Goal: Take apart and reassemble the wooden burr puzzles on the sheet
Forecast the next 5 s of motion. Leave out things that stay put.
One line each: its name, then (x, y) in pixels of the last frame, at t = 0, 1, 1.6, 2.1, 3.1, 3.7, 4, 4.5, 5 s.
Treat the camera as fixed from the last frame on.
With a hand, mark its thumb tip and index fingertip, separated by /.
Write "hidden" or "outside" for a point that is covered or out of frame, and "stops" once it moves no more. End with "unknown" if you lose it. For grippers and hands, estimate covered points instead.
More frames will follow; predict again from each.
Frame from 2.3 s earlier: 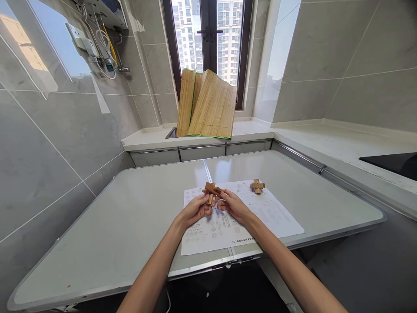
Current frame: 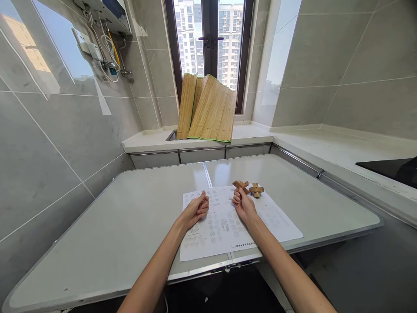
left hand: (205, 192)/(207, 201) (197, 188)/(197, 195) (184, 180)/(183, 185) (177, 175)/(177, 178) (194, 176)/(192, 182) (198, 177)/(196, 183) stops
right hand: (239, 186)/(240, 192) (220, 201)/(217, 203) (217, 201)/(215, 204) stops

